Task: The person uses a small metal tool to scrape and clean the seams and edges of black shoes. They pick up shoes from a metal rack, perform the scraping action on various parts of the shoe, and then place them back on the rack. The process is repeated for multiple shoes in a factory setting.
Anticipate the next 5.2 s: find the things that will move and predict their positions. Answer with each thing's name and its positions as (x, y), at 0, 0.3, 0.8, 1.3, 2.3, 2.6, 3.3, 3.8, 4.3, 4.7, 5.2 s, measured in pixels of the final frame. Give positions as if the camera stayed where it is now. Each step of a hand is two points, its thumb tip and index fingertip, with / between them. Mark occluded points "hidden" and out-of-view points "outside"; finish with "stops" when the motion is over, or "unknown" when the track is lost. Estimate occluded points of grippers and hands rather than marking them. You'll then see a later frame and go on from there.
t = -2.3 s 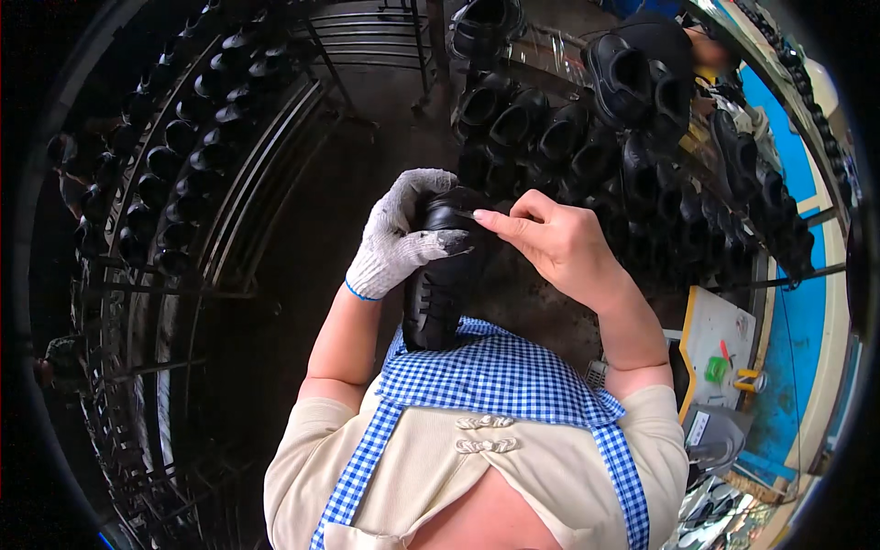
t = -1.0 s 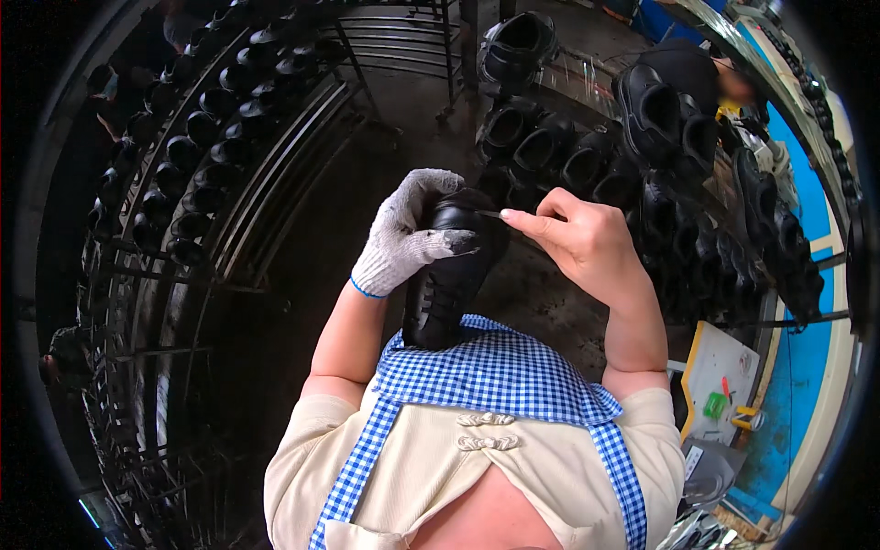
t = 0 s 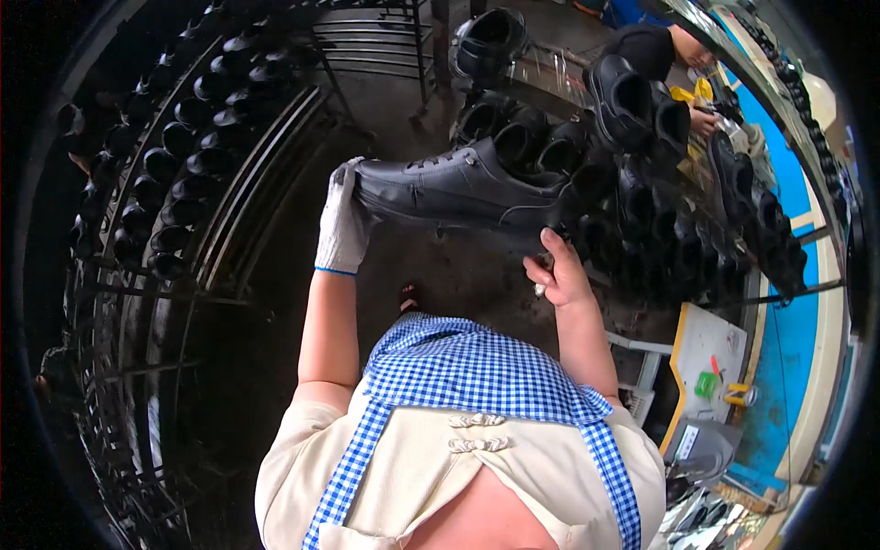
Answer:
small metal scraping knife: (540, 282) (545, 291) (635, 276) hidden hidden hidden hidden (655, 178) (707, 309) (617, 321) (651, 262)
black leather shoe: (461, 192) (481, 201) (622, 160) (573, 65) (562, 62) stops
black leather shoe: (622, 103) (622, 103) (622, 103) (622, 103) (641, 103) (641, 102) (625, 92) (644, 122) (648, 223) (610, 220) (579, 214)
left hand: (343, 167)/(362, 159) (362, 164)/(387, 159) (425, 202)/(433, 188) (373, 207)/(377, 200) (378, 167)/(387, 166) (372, 176)/(381, 174) (460, 219)/(464, 212) (518, 221)/(522, 211) (578, 169)/(588, 172) (586, 192)/(575, 155) (548, 174)/(533, 148)
right hand: (544, 232)/(542, 248) (549, 244)/(545, 263) (602, 256)/(639, 232) (558, 115)/(602, 121) (643, 157)/(680, 144) (641, 160)/(679, 144) (601, 140)/(649, 145) (617, 156)/(659, 152) (656, 299)/(691, 265) (639, 297)/(630, 292) (609, 266)/(605, 256)

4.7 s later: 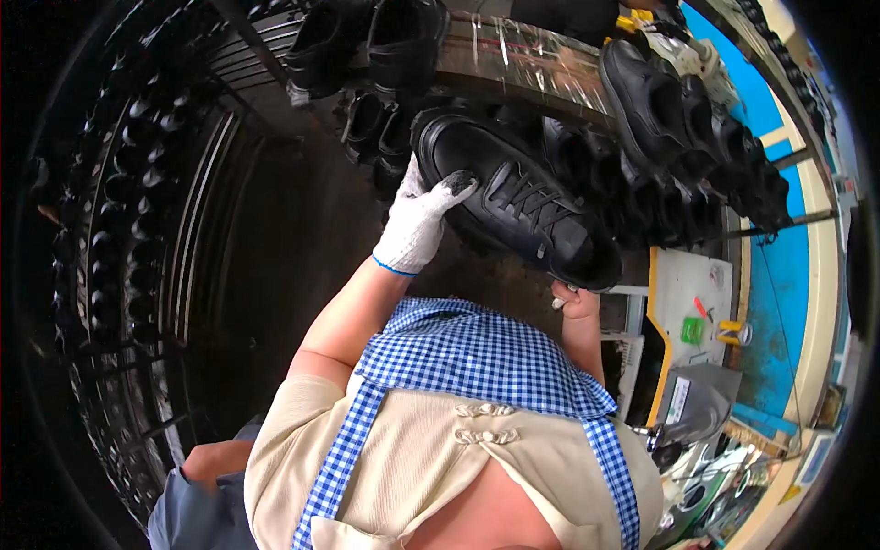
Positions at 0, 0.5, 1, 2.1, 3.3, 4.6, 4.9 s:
small metal scraping knife: (564, 296) (596, 219) hidden (517, 278) (579, 369) (612, 345) (576, 356)
black leather shoe: (512, 199) (480, 198) (328, 226) (479, 275) (552, 302) (612, 321) (604, 310)
left hand: (464, 180)/(448, 137) (406, 178)/(393, 146) (238, 239)/(232, 224) (507, 282)/(532, 269) (579, 292)/(616, 282) (592, 318)/(605, 321) (578, 326)/(599, 322)
right hand: (584, 264)/(573, 260) (547, 233)/(543, 222) (444, 218)/(426, 200) (533, 294)/(546, 280) (570, 360)/(582, 368) (574, 328)/(635, 328) (594, 347)/(604, 345)

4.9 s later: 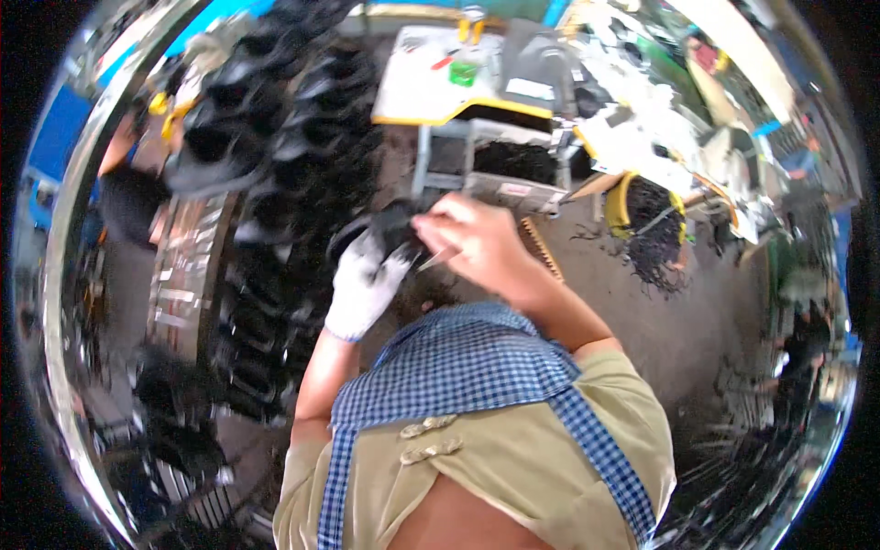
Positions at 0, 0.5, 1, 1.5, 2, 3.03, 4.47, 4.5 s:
small metal scraping knife: (437, 258) (432, 256) (482, 215) hidden hidden hidden hidden hidden
black leather shoe: (385, 234) (396, 237) (404, 244) (354, 219) (185, 302) (178, 306) stops
black leather shoe: (220, 161) (220, 161) (220, 161) (220, 161) (220, 161) (174, 226) (336, 193) (333, 187)
left hand: (410, 251)/(407, 227) (412, 264)/(417, 237) (423, 267)/(431, 242) (424, 320)/(422, 305) (260, 349)/(224, 342) (280, 293)/(272, 272) (398, 242)/(322, 216) (396, 246)/(320, 219)
right hand: (429, 237)/(427, 227) (445, 244)/(453, 234) (466, 225)/(461, 237) (449, 246)/(419, 256) (242, 273)/(235, 306) (203, 245)/(191, 221) (361, 224)/(364, 214) (358, 229)/(363, 220)

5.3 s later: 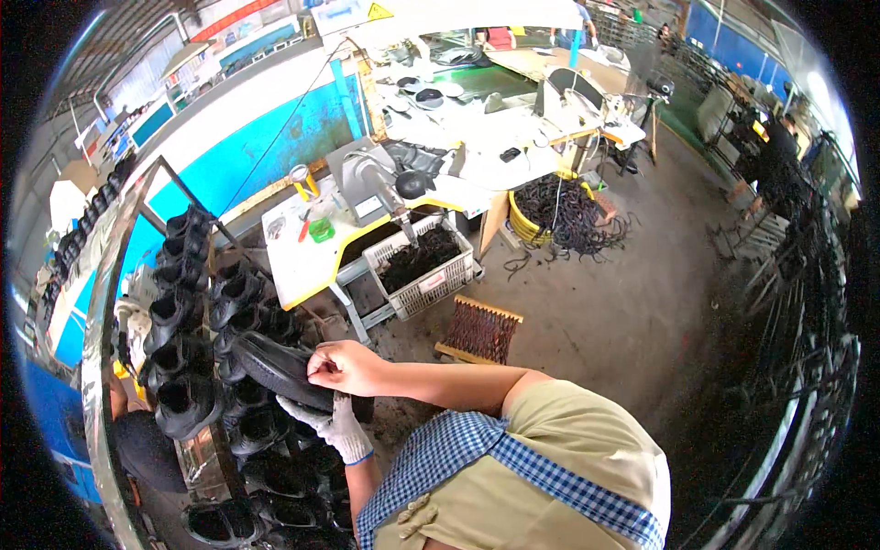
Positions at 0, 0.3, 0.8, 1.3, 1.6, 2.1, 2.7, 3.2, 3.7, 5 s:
small metal scraping knife: (325, 360) (324, 365) (329, 370) (341, 370) (342, 369) (340, 369) (345, 372) (378, 330) (394, 343) hidden
black leather shoe: (289, 371) (292, 374) (291, 371) (291, 373) (293, 370) (294, 368) (301, 364) (308, 375) (288, 378) (271, 456)
left hand: (336, 382)/(280, 393) (345, 384)/(282, 397) (326, 389)/(281, 398) (356, 378)/(289, 392) (357, 374)/(295, 391) (352, 372)/(296, 389) (350, 372)/(302, 381) (337, 379)/(307, 372) (282, 375)/(301, 346) (249, 476)/(238, 455)
right hand: (313, 383)/(315, 376) (322, 388)/(325, 379) (324, 384)/(330, 375) (333, 381)/(335, 370) (334, 378)/(337, 370) (332, 377)/(335, 371) (336, 386)/(339, 379) (359, 361)/(360, 353) (373, 371)/(364, 348) (372, 425)/(337, 376)

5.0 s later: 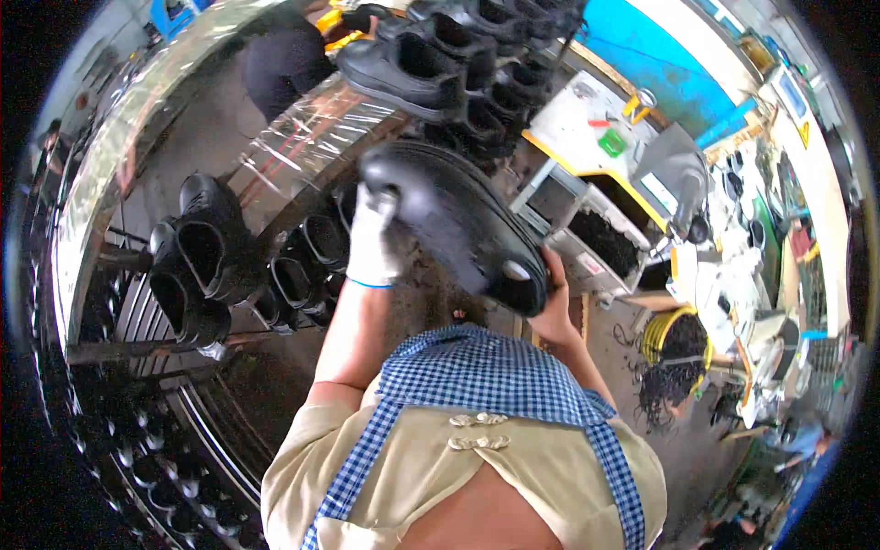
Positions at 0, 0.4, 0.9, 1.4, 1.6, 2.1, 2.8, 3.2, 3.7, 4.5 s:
small metal scraping knife: hidden (563, 258) (589, 283) (598, 319) (590, 313) (599, 309) (619, 301) (589, 276) (528, 252) (460, 283)
black leather shoe: (454, 224) (476, 224) (529, 240) (554, 245) (545, 237) (516, 236) (566, 338) (554, 318) (495, 292) (420, 319)
left hand: (388, 195)/(394, 164) (400, 201)/(424, 195) (458, 196)/(482, 201) (501, 157)/(524, 166) (499, 148)/(524, 157) (528, 158)/(525, 139) (572, 306)/(590, 258) (559, 297)/(572, 238) (509, 268)/(510, 208) (459, 295)/(455, 240)
right hand: (504, 301)/(540, 243) (502, 275)/(544, 211) (566, 283)/(583, 256) (572, 315)/(587, 290) (558, 314)/(577, 287) (516, 333)/(509, 324) (624, 336)/(630, 314) (611, 308)/(606, 286) (554, 252)/(542, 230) (482, 261)/(477, 244)

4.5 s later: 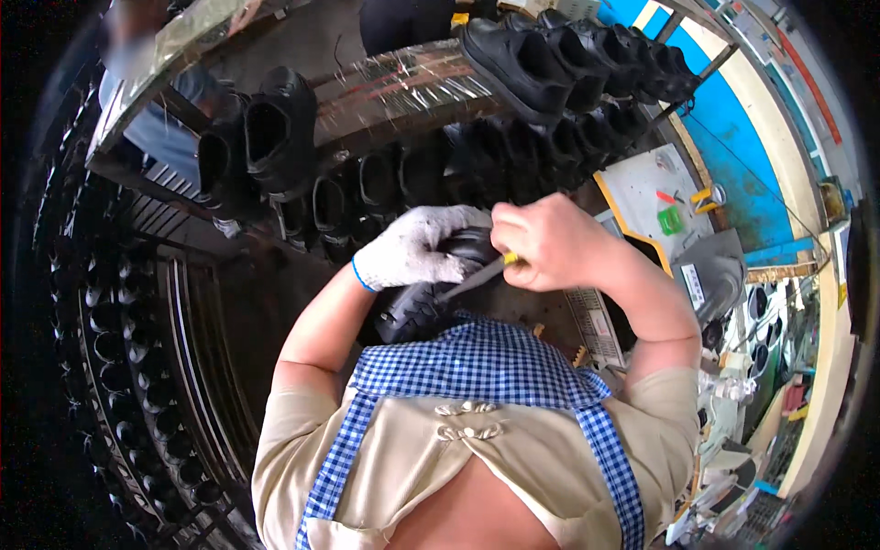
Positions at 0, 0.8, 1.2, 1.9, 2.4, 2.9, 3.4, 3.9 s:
small metal scraping knife: (484, 275) (531, 242) (536, 203) (498, 168) (528, 202) (506, 145) (587, 154) hidden
black leather shoe: (433, 286) (448, 194) (485, 131) (441, 75) stops
black leather shoe: (516, 69) (516, 69) (516, 69) (516, 69) (516, 69) (516, 69) (516, 69) (567, 106)
black leather shoe: hidden hidden hidden (349, 84) (349, 84) (373, 70) (375, 82) (375, 82)
left hand: (479, 284)/(498, 233) (422, 127)/(415, 107) (446, 116)/(415, 85) (444, 227)/(446, 207) (367, 161)/(346, 118) (401, 128)/(407, 80) (508, 132)/(526, 93) (596, 136)/(591, 104)
right hand: (514, 265)/(517, 246) (515, 247)/(519, 240) (524, 195)/(485, 200) (482, 167)/(456, 179) (510, 203)/(487, 207) (486, 160)/(470, 153) (568, 157)/(547, 169) (566, 188)/(600, 135)

